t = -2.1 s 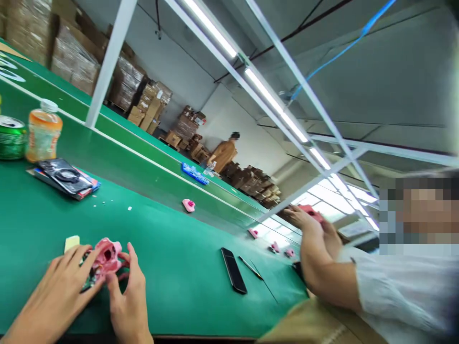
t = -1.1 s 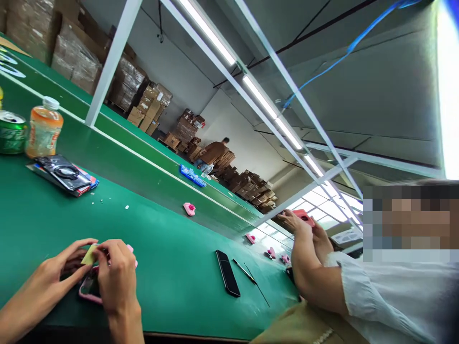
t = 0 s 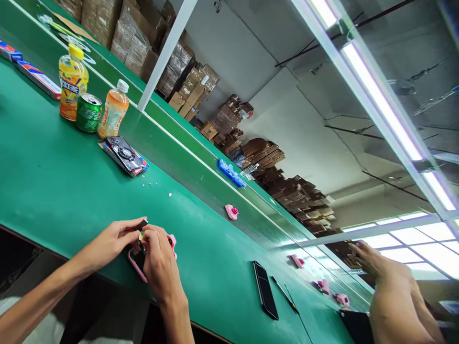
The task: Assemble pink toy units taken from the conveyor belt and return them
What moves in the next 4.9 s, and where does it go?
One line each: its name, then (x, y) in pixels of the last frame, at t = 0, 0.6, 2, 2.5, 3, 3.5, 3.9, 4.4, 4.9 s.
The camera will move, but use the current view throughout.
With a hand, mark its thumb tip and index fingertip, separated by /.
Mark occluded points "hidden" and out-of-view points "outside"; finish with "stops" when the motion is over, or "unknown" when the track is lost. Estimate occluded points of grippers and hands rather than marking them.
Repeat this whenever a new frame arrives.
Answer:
small silver battery: (142, 229) (142, 231) (140, 227) (136, 226) stops
yellow adhesive backing paper: (141, 236) (140, 238) (139, 234) (137, 233) (135, 231) (137, 226) (139, 225) (142, 224) (146, 226)
left hand: (146, 233)/(152, 223) (145, 227)/(149, 218) (141, 227)/(147, 221) (138, 221)/(141, 215) (140, 221)/(141, 215) (138, 220)/(141, 215) (137, 224)/(141, 215) (136, 222)/(140, 215) (139, 222)/(143, 215)
right hand: (146, 241)/(138, 243) (147, 225)/(141, 224) (145, 225)/(137, 229) (149, 224)/(145, 225) (140, 233)/(132, 225) (142, 230)/(135, 227) (138, 227)/(130, 234) (145, 225)/(141, 228) (148, 228)/(142, 225)

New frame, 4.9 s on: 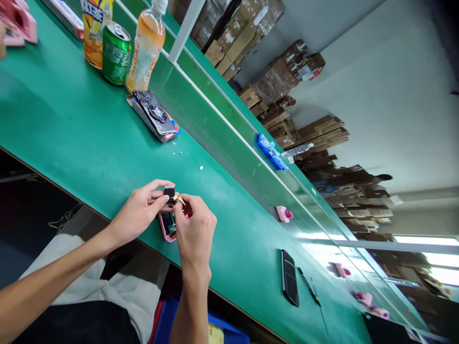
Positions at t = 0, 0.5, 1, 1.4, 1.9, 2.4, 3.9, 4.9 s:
pink toy camera: (174, 222) (174, 222) (174, 222) (174, 222) (174, 222) (190, 222) (188, 225) (171, 223)
small silver battery: (169, 195) (80, 102) (170, 196) (180, 208) (179, 228) (185, 224) (172, 233) hidden
yellow adhesive backing paper: (179, 199) (174, 198) (218, 224) hidden hidden hidden hidden hidden
left hand: (173, 194)/(175, 186) (171, 195)/(177, 188) (173, 196)/(178, 188) (186, 219)/(188, 206) (177, 233)/(192, 235) (176, 230)/(194, 220) (164, 233)/(175, 230) (164, 232)/(173, 226)
right hand: (180, 201)/(174, 197) (173, 201)/(166, 202) (220, 229)/(214, 231) outside (202, 279)/(203, 261) (189, 236)/(182, 226) (175, 246)/(174, 233) (169, 237)/(166, 236)

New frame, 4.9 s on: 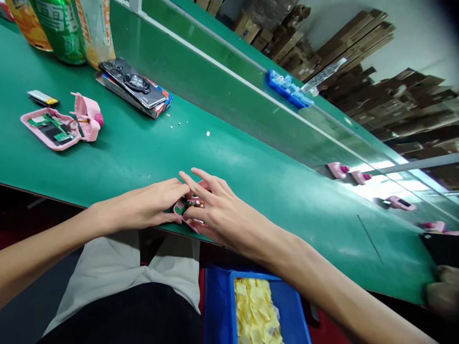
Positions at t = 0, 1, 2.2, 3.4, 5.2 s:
pink toy camera: (188, 205) (200, 204) (195, 182) (235, 164) (328, 148)
pink toy camera: (65, 123) (65, 123) (65, 123) (65, 123) (74, 120)
small silver battery: hidden (195, 214) (189, 189) hidden hidden
small silver battery: (43, 97) (43, 97) (43, 97) (43, 97) (54, 96)
left hand: (184, 216)/(192, 208) (182, 221)/(195, 198) (173, 186)/(177, 151) (201, 145)/(198, 133) (68, 94)/(65, 100)
right hand: (192, 220)/(188, 219) (293, 322)/(283, 326) (218, 176)/(206, 159) (231, 176)/(217, 167) (285, 139)/(299, 140)

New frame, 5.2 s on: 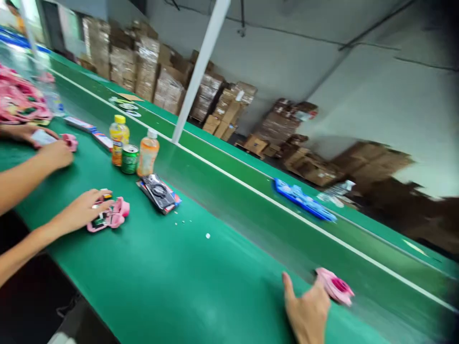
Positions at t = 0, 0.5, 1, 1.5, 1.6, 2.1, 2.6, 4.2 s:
pink toy camera: (109, 214) (106, 284) (106, 287) (66, 298) (66, 298) (66, 298) (66, 298) (142, 297)
small silver battery: (107, 197) (128, 236) (134, 232) (123, 245) (123, 246) (116, 247) (116, 247) (131, 294)
left hand: (114, 199)/(112, 197) (118, 227)/(128, 221) (135, 242)/(140, 231) (123, 236)/(137, 230) (123, 240)/(139, 239) (119, 233)/(124, 251) (118, 231)/(125, 249) (125, 302)/(147, 274)
right hand: (284, 266)/(305, 269) (143, 259)/(150, 247) (155, 274)/(159, 262) (122, 252)/(122, 240) (123, 252)/(120, 240) (125, 241)/(123, 242) (125, 240)/(122, 246) unknown

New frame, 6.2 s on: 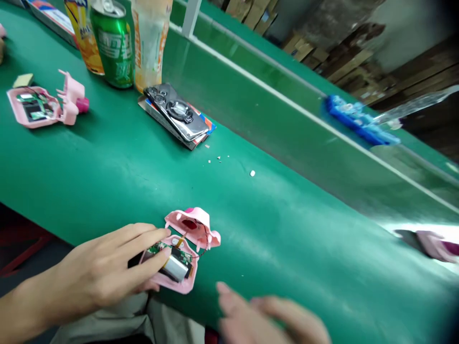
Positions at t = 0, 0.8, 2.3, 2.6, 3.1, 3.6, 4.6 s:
pink toy camera: (181, 250) hidden (272, 269) (259, 287) (338, 167) (440, 216) (440, 216)
pink toy camera: (49, 103) (49, 103) (49, 103) (49, 103) (60, 103) (197, 196) (253, 259)
small silver battery: (23, 81) (23, 81) (23, 81) (23, 81) (32, 90) (143, 176) (194, 227)

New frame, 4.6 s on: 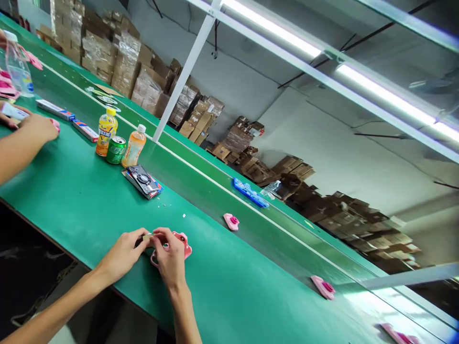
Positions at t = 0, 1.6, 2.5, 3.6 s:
pink toy camera: (172, 248) (159, 250) (161, 257) (159, 263)
small silver battery: (146, 240) (157, 247) (158, 261) (156, 269)
left hand: (152, 236)/(154, 245) (158, 247)/(165, 244) (151, 250)/(155, 254) (145, 272)/(152, 267)

